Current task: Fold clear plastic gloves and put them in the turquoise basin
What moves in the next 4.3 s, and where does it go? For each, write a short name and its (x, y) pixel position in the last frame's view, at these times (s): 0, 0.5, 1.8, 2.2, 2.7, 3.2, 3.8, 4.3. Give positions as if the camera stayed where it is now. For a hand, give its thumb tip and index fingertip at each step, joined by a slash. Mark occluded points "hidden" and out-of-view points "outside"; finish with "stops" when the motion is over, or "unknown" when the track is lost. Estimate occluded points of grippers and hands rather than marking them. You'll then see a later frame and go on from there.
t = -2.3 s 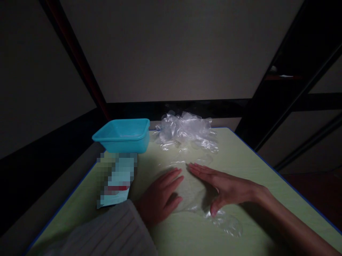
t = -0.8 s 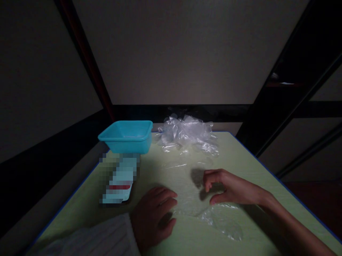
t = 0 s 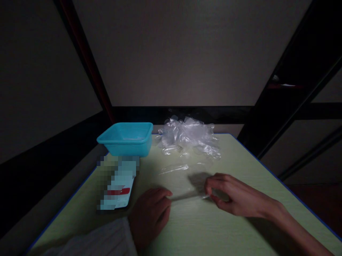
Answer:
clear plastic glove: (188, 186) (220, 236) (203, 208) (204, 209) (202, 207) stops
left hand: (165, 206)/(171, 209) (173, 250)/(170, 251) (182, 226)/(190, 192) (178, 226)/(184, 190) (178, 221)/(183, 189) (177, 224)/(182, 188) (174, 210)/(178, 189) (173, 208)/(177, 191)
right hand: (215, 198)/(208, 199) (233, 212)/(226, 199) (208, 171)/(204, 164) (206, 168)/(198, 161) (198, 172)/(194, 159) (213, 155)/(208, 153) (208, 162)/(202, 160) (208, 163)/(201, 159)

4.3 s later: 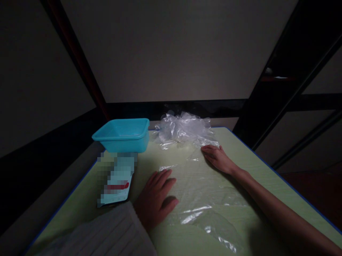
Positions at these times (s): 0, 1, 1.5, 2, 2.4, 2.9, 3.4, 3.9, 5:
clear plastic glove: (198, 196) (197, 193) (198, 193) (197, 193) (197, 194) (193, 189) (190, 182) (191, 179) (187, 179)
left hand: (173, 199)/(176, 183) (171, 198)/(177, 183) (170, 197)/(177, 183) (170, 195)/(176, 182) (169, 197)/(174, 177) (167, 194)/(168, 169) (172, 211)/(183, 203) (169, 210)/(180, 197) (169, 205)/(178, 197)
right hand: (206, 155)/(198, 152) (202, 150)/(202, 147) (204, 151)/(205, 141) (200, 162)/(196, 160) (198, 177)/(189, 165) (198, 174)/(191, 166) (202, 164)/(194, 162) (213, 239)/(200, 227) (213, 185)/(202, 183)

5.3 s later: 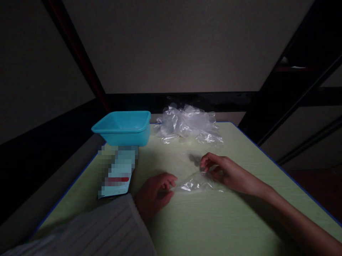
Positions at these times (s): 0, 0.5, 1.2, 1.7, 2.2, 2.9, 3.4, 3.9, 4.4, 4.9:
clear plastic glove: (191, 175) (189, 173) (190, 175) (189, 175) (189, 174) (190, 176) (192, 176) (191, 187) (195, 188) (206, 201)
left hand: (169, 192)/(176, 185) (166, 186)/(171, 180) (170, 190)/(172, 196) (169, 192)/(170, 200) (176, 206)/(190, 198) (168, 191)/(175, 191) (166, 188)/(175, 178) (181, 237)/(199, 223) (167, 191)/(177, 178) (177, 228)/(195, 217)
right hand: (211, 172)/(202, 168) (211, 162)/(205, 158) (202, 170)/(202, 171) (197, 188)/(199, 172) (196, 183)/(201, 179) (204, 192)/(202, 181) (205, 160)/(201, 160) (201, 165)/(195, 164) (205, 163)/(195, 161) (207, 166)/(194, 164)

